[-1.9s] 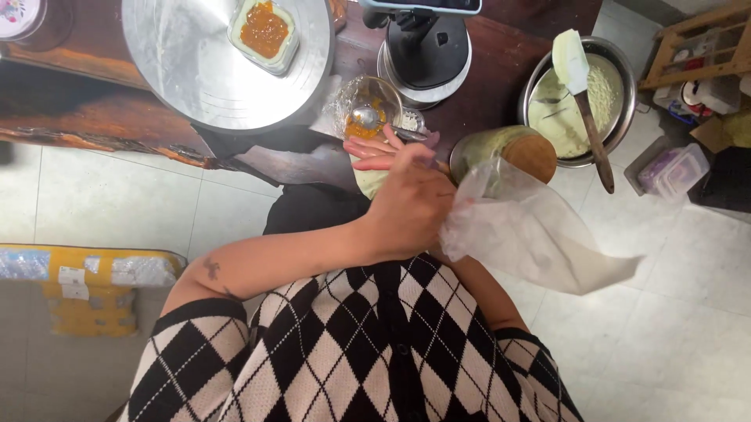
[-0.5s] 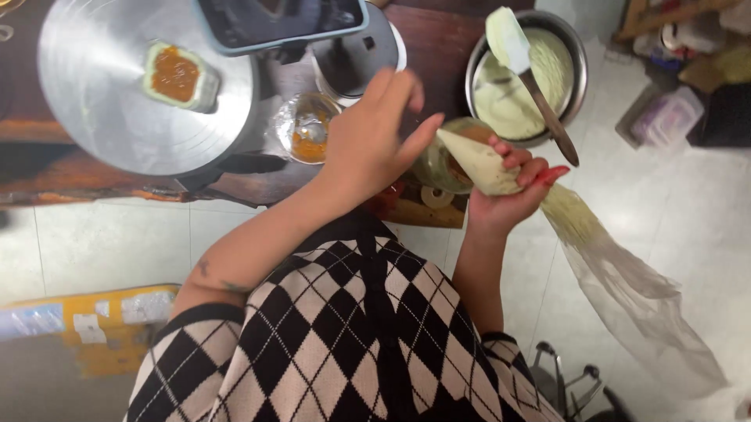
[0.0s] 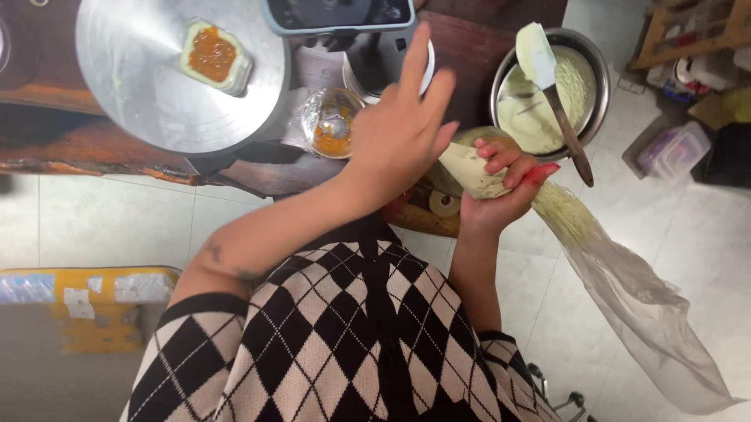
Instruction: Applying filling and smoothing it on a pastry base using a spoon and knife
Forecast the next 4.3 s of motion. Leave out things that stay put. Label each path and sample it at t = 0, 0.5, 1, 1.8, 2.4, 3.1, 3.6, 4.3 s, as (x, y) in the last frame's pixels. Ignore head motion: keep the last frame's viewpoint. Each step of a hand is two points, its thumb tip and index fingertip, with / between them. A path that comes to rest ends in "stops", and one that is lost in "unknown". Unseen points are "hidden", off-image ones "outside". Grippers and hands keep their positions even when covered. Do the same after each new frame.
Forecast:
clear piping bag with green cream: (563, 217) (547, 220) (481, 230) (378, 196) (362, 178) (360, 185) (374, 186) (407, 170)
clear square cake container: (216, 56) (216, 56) (216, 56) (293, 98) (288, 101) (294, 103) stops
left hand: (448, 130)/(432, 99) (446, 74)/(424, 34) (283, 177)/(262, 164) (326, 144)/(296, 93) (323, 149)/(295, 94) (325, 153)/(298, 97) stops
right hand: (553, 172)/(505, 189) (535, 174)/(492, 194) (468, 191)/(430, 211) (378, 132)/(344, 144) (358, 113)/(326, 133) (351, 121)/(319, 144) (357, 122)/(327, 155) (378, 113)/(355, 156)

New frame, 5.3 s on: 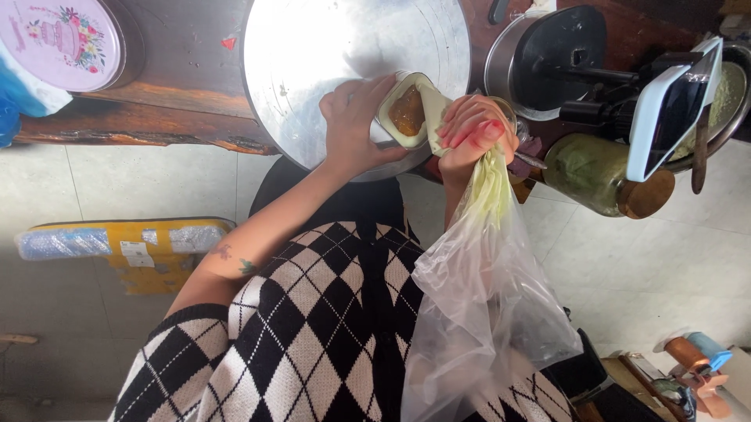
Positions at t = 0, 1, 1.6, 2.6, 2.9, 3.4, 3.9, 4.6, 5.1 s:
clear piping bag with green cream: (487, 205) (501, 207) (494, 221) (499, 211) (498, 213) (502, 220) (570, 240) (557, 271) (542, 257)
clear square cake container: (407, 110) (410, 108) (410, 106) (410, 105) (411, 105) (410, 105) (412, 108) (438, 118) (443, 121)
left hand: (412, 147)/(394, 81) (411, 146)/(394, 78) (409, 147)/(393, 77) (412, 144)/(394, 76) (412, 144)/(393, 76) (409, 146)/(391, 75) (408, 148)/(388, 73) (425, 151)/(433, 95) (423, 155)/(438, 97)
right hand: (496, 127)/(450, 148) (515, 130)/(464, 151) (493, 136)/(455, 163) (510, 130)/(470, 156) (504, 133)/(470, 164) (515, 147)/(478, 158) (547, 191)/(537, 176) (544, 223)/(510, 199) (519, 199)/(489, 192)

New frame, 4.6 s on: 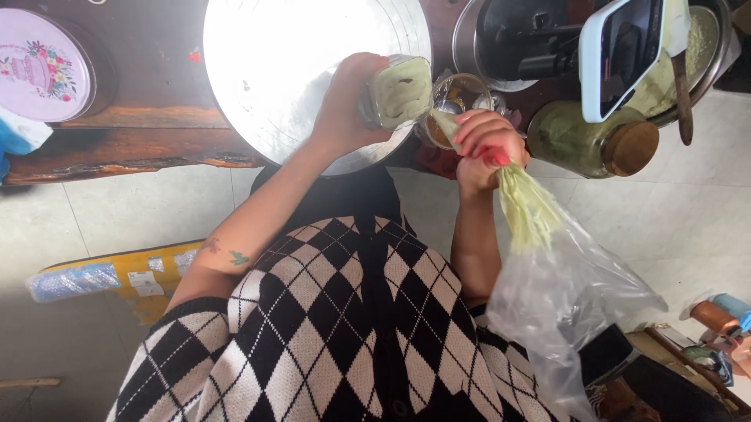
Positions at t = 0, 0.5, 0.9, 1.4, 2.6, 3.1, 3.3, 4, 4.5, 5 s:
clear piping bag with green cream: (530, 217) (512, 204) (508, 205) (516, 209) (516, 186) (580, 216) (627, 208) (672, 28) outside outside
clear square cake container: (399, 91) (404, 93) (408, 95) (408, 97) (411, 110) (388, 82) (381, 76) (401, 81) stops
left hand: (393, 128)/(388, 68) (393, 132)/(393, 68) (397, 130)/(399, 67) (399, 132)/(401, 71) (404, 142)/(405, 82) (389, 121)/(376, 60) (385, 115)/(365, 54) (408, 118)/(387, 57) (408, 112)/(386, 53) (406, 110)/(384, 53)
right hand: (506, 166)/(475, 154) (472, 143)/(452, 150) (461, 149)/(442, 154) (475, 153)/(444, 155) (486, 114)/(448, 126) (574, 173)/(519, 175) (607, 175)/(565, 186) (628, 48)/(659, 45) (616, 31)/(645, 13) (714, 51)/(687, 12)

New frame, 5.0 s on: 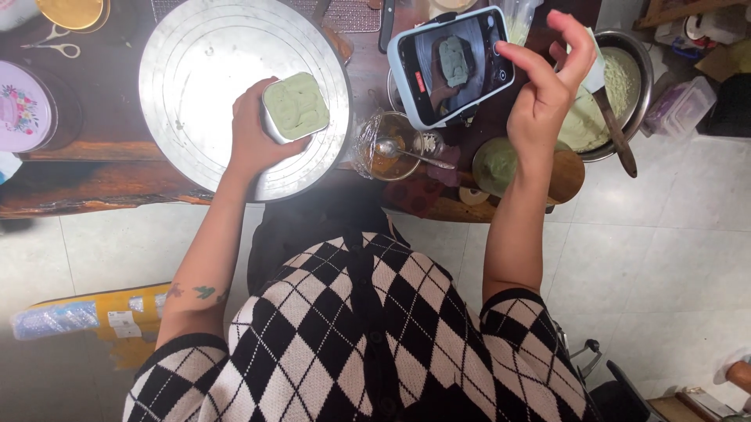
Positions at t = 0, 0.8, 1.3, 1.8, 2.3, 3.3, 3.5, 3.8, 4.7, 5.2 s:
clear square cake container: (295, 108) (308, 124) (319, 134) (316, 131) (290, 103) (247, 83) (245, 80) (255, 79) (265, 79) (279, 86)
long serrated knife: (323, 8) (323, 8) outside outside outside (357, 86) (326, 115) (303, 121) (291, 133) (287, 140)
left hand: (306, 137)/(278, 86) (324, 143)/(297, 115) (316, 163)/(303, 102) (317, 159)/(306, 102) (300, 135)/(275, 83) (217, 95)/(246, 67) (205, 82)/(246, 61) (224, 82)/(248, 53) (241, 80)/(258, 51) (243, 76)/(271, 65)
right hand: (537, 80)/(501, 48) (379, 51)/(372, 39) (356, 1)/(381, 4) (357, 16)/(379, 17) (371, 17)/(382, 11) (385, 121)/(379, 98) (372, 161)/(370, 130) (371, 183)/(364, 160) (361, 193)/(354, 169) (372, 196)/(363, 175)

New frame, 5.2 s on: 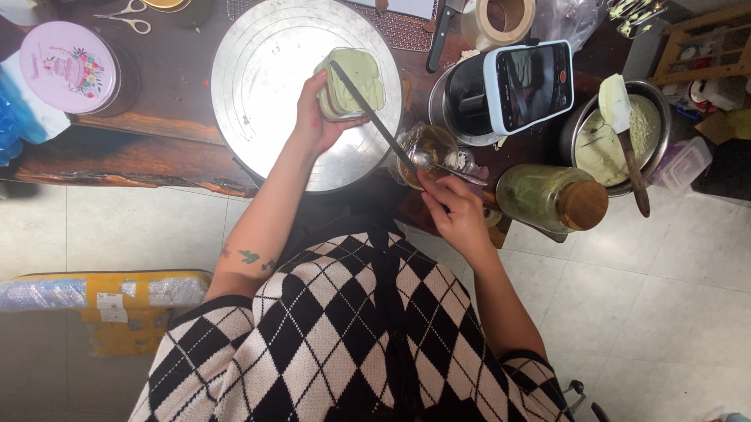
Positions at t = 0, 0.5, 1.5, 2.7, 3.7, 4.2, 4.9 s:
clear square cake container: (351, 84) (346, 86) (355, 110) (347, 102) (351, 118) (353, 118) (352, 124)
long serrated knife: (380, 127) (392, 153) (399, 138) (398, 159) (396, 146) (396, 159) (408, 136)
left hand: (326, 70)/(344, 65) (320, 70)/(355, 79) (335, 84)/(372, 106) (315, 72)/(368, 95) (330, 70)/(382, 123) (336, 70)/(383, 118) (336, 75)/(385, 131)
right hand: (426, 194)/(421, 173) (447, 207)/(440, 187) (453, 197)/(445, 177) (462, 209)/(452, 189) (460, 195)/(448, 177) (463, 197)/(452, 183) (471, 177)/(459, 163)

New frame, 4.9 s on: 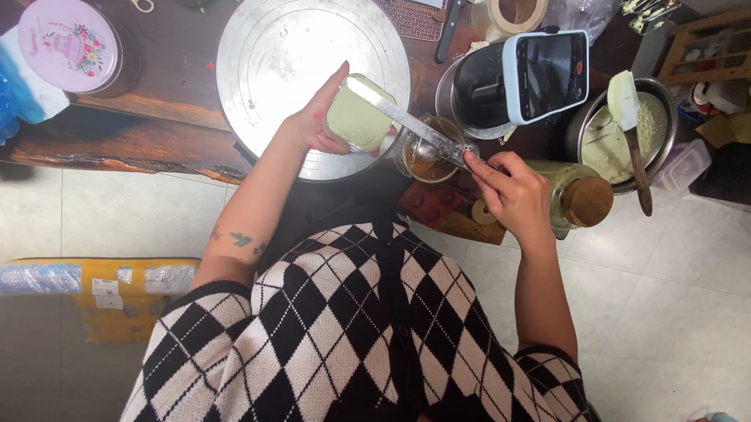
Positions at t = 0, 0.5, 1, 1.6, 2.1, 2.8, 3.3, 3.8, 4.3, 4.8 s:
clear square cake container: (359, 113) (359, 113) (356, 107) (346, 87) (339, 47) stops
long serrated knife: (417, 127) (408, 131) (398, 151) (430, 106) (406, 107) (389, 110) (374, 116) (390, 99) (379, 112) (376, 125)
left hand: (344, 62)/(393, 121) (341, 61)/(389, 119) (335, 56)/(387, 105) (312, 64)/(352, 58) (305, 48)/(308, 18) (318, 60)/(305, 20) (306, 51)/(296, 16) (305, 54)/(301, 19) (303, 50)/(302, 17) (296, 46)/(300, 15)
right hand: (479, 171)/(467, 156) (469, 182)/(460, 164) (467, 192)/(456, 174) (461, 186)/(466, 164) (428, 191)/(433, 166) (415, 189)/(412, 164) (417, 198)/(417, 175) (426, 186)/(428, 162) (423, 195)/(422, 172) (429, 201)/(427, 180)

